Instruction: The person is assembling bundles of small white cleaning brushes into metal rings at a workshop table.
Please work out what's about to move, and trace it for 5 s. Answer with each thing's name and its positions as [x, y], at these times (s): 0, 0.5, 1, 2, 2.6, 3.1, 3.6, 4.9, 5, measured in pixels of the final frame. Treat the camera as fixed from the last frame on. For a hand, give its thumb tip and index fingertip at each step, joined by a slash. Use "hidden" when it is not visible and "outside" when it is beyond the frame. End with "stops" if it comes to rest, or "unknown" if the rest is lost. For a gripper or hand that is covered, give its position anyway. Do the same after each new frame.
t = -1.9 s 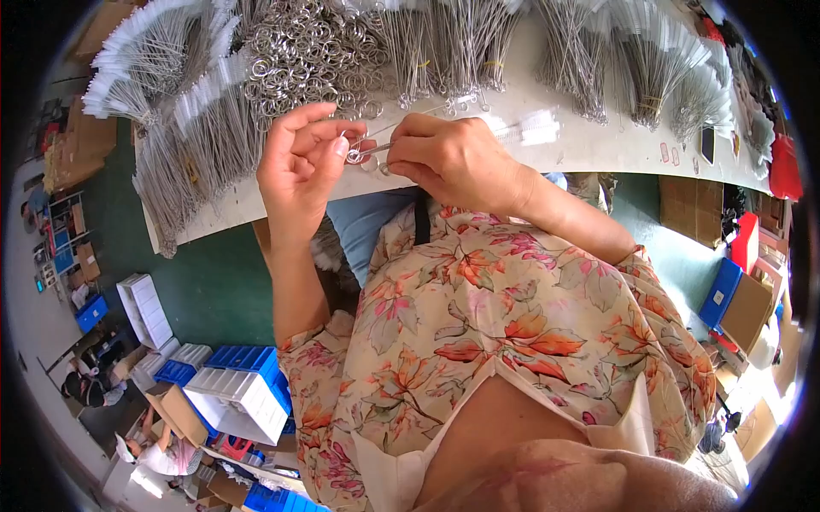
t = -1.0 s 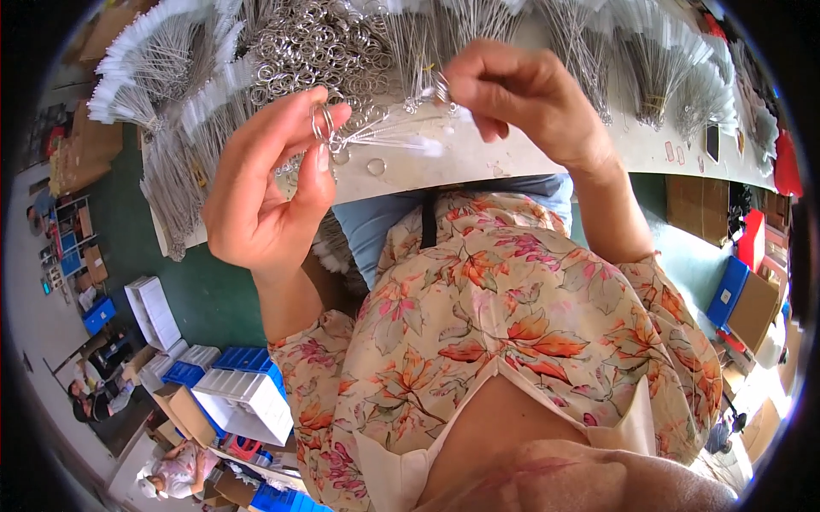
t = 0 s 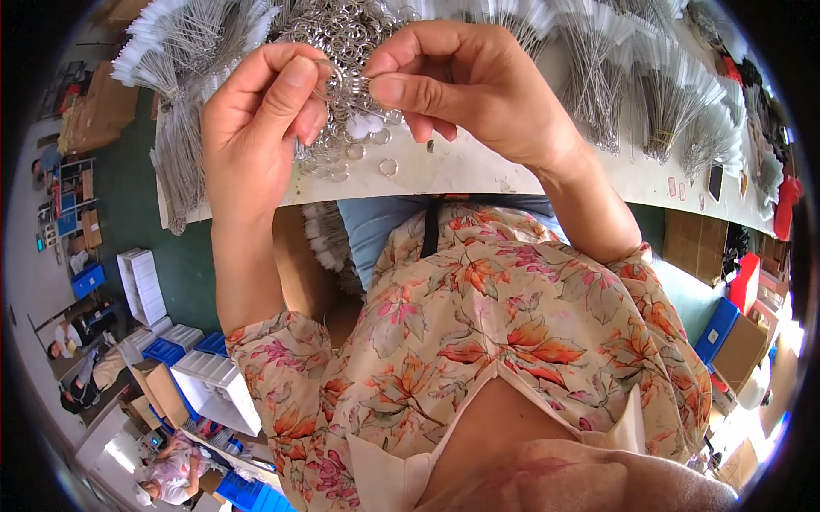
white brush set on a metal ring: [354, 102] [342, 137] [287, 154] [325, 267] hidden hidden hidden hidden hidden
small white wire brush: hidden hidden hidden hidden hidden hidden [108, 52] [174, 10] [173, 38]
left hand: [306, 71]/[323, 55] [287, 96]/[311, 85] [217, 125]/[243, 103] [338, 236]/[339, 235] [313, 245]/[314, 246] [158, 30]/[151, 36] [126, 45]/[126, 49] [160, 34]/[173, 24] [165, 57]/[180, 45]
right hand: [377, 90]/[369, 83] [347, 103]/[342, 102] [294, 142]/[291, 132] [373, 134]/[373, 131] [378, 145]/[370, 144] [403, 149]/[405, 138] outside unknown

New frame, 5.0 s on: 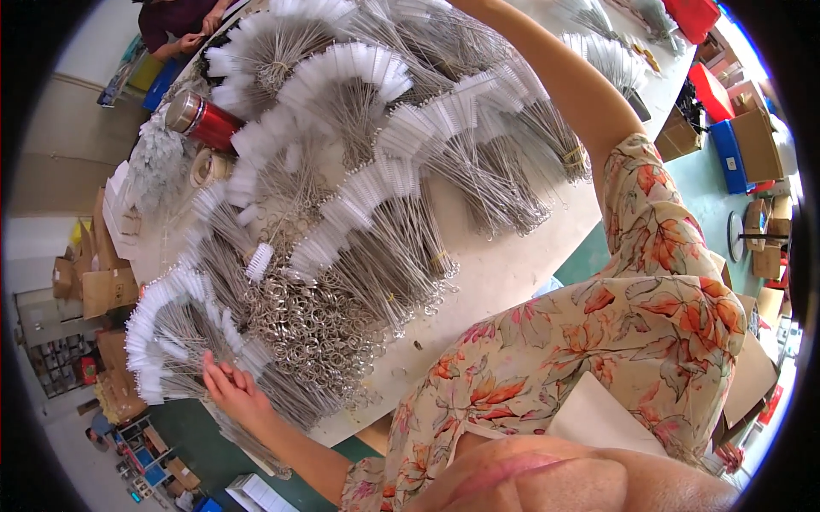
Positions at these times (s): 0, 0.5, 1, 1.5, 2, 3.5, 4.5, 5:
bunch of white wire brushes: hidden hidden [421, 24] [285, 365] [371, 473] [381, 425] [361, 449] [363, 455]
metal ring: hidden hidden hidden hidden hidden [385, 342] [380, 367] [371, 366]
small white wire brush: [199, 352] [238, 412] [264, 409] hidden hidden hidden hidden hidden
left hand: [207, 368]/[205, 351] [260, 421]/[261, 406] [278, 420]/[285, 406] [325, 321]/[306, 301] [339, 382]/[334, 388] [372, 367]/[369, 359] [377, 393]/[354, 385] [373, 396]/[351, 384]
right hand: outside outside [426, 27]/[434, 28] [301, 276]/[296, 284] [372, 309]/[362, 298] [392, 371]/[392, 370] [387, 385]/[385, 380] [376, 397]/[371, 390]

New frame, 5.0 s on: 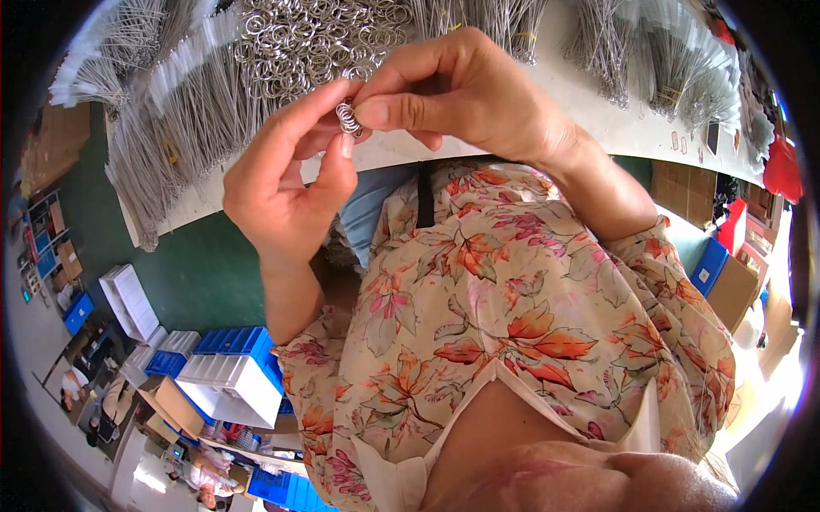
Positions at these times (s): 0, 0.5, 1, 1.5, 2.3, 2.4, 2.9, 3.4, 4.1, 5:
bunch of white wire brushes: [350, 120] [341, 131] [506, 103] [475, 106] stops
metal ring: [345, 115] [330, 114] hidden hidden [413, 127] stops
bunch of white wire brushes: hidden hidden hidden hidden [152, 96] [152, 94] [138, 45] [235, 28] hidden [175, 88]
left hand: [343, 135]/[329, 83] [317, 126]/[318, 79] [114, 175]/[112, 178] [132, 172]/[134, 173] [161, 110]/[166, 105] [169, 107]/[173, 101] [160, 92]/[173, 71] [249, 87]/[261, 67] [146, 135]/[147, 130] [167, 108]/[163, 111]
right hand: [369, 117]/[357, 111] [362, 130]/[352, 128] [434, 138]/[424, 132] [436, 132]/[425, 129] outside outside outside [201, 2]/[198, 28] outside outside

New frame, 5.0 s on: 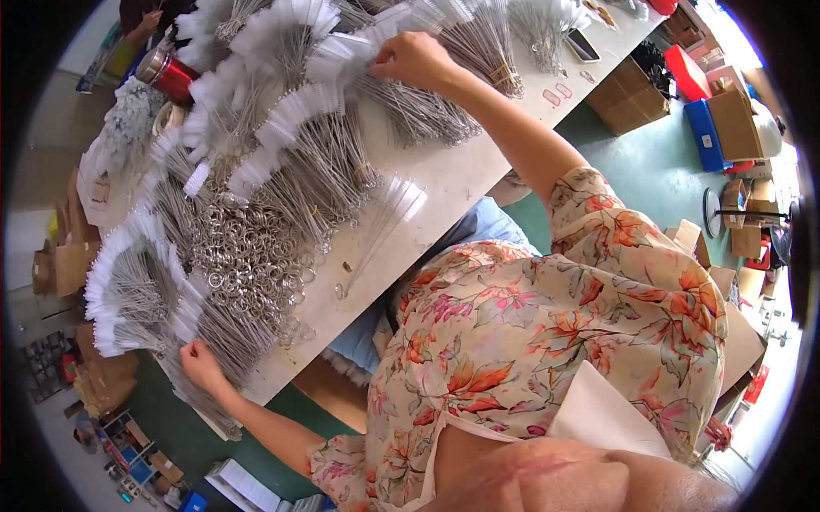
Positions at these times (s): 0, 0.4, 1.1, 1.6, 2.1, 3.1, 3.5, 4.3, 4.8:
bunch of white wire brushes: [381, 233] [381, 233] [381, 233] [381, 233] [381, 233] [370, 234] [366, 235] [291, 315] [291, 328]
metal ring: [340, 292] [340, 292] [340, 292] hidden hidden hidden [314, 304] [265, 326] [264, 339]
bunch of white wire brushes: [192, 326] [212, 241] [203, 317] [199, 245] [233, 290] [351, 297] [471, 191] [359, 277] [320, 319]
left hand: [195, 342]/[193, 345] [219, 268]/[220, 249] [222, 327]/[225, 308] [236, 284]/[224, 266] [214, 298]/[198, 302] [351, 323]/[334, 319] [327, 303]/[321, 308] [273, 325]/[271, 310] [277, 336]/[269, 315]
right hand: [376, 71]/[384, 65] outside outside [212, 252]/[212, 261] [222, 218]/[220, 227] [354, 300]/[374, 299] [418, 228]/[413, 226] [317, 314]/[317, 311] [321, 320]/[324, 323]

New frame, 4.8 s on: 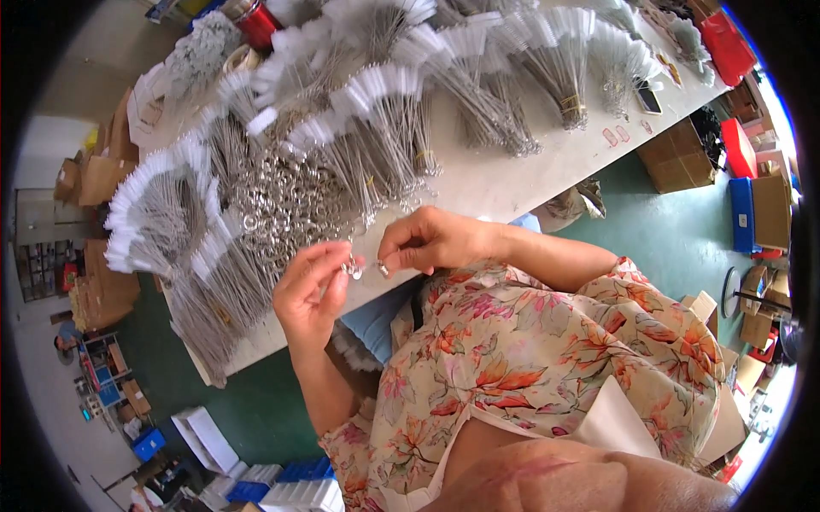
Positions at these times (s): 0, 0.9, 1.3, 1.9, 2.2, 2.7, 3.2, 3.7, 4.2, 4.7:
bunch of white wire brushes: [356, 269] [326, 237] [322, 253] [308, 255] [340, 256] [303, 224] [298, 249] stops
metal ring: [350, 260] [316, 234] [304, 236] [286, 252] [284, 226] [268, 214] [347, 326] [365, 322] [352, 317] [353, 313]
left hand: [341, 272]/[342, 248] [310, 237]/[300, 211] [290, 235]/[294, 224] [267, 247]/[278, 235] [258, 230]/[274, 217] [240, 279]/[278, 259] [305, 274]/[334, 261] [340, 278]/[365, 288] [315, 282]/[338, 265] [312, 284]/[332, 264]
right hand: [392, 266]/[390, 271] [335, 234]/[334, 228] [329, 233]/[327, 231] [318, 249]/[321, 249] [309, 246]/[309, 245] [293, 210]/[282, 222] [377, 322]/[369, 315] [311, 286]/[308, 286] [303, 273]/[298, 274] [306, 269]/[304, 262]

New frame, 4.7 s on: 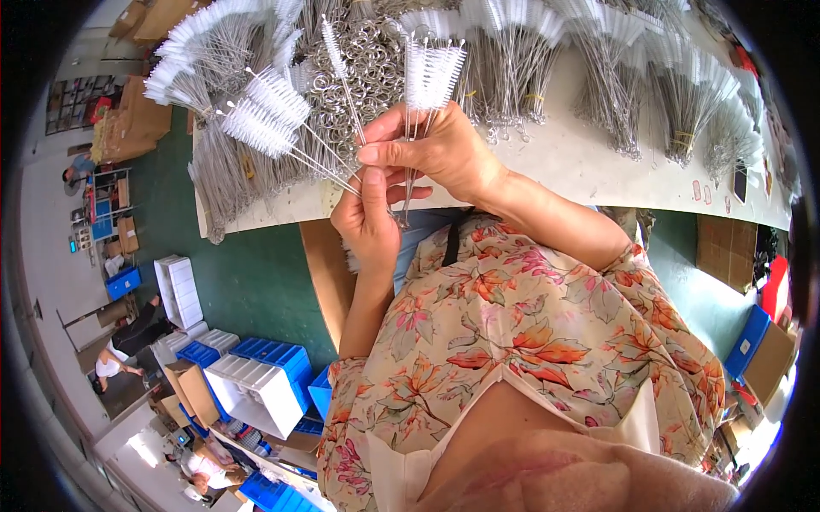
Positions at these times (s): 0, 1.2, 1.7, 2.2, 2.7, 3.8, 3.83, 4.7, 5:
bunch of white wire brushes: [363, 134] [340, 137] [340, 137] [341, 135] [344, 140] hidden hidden hidden hidden
left hand: [368, 172]/[396, 161] [381, 166]/[378, 150] [368, 159]/[363, 146] [369, 160]/[364, 144] [367, 161]/[357, 143] [306, 298]/[308, 294] [285, 292]/[286, 287] [170, 62]/[162, 71] [162, 70]/[154, 83]
right hand: [370, 154]/[370, 146] [373, 139]/[356, 129] [379, 121]/[370, 115] [373, 129]/[369, 121] [375, 131]/[374, 125] [445, 142]/[437, 143] [443, 138]/[436, 139] outside outside

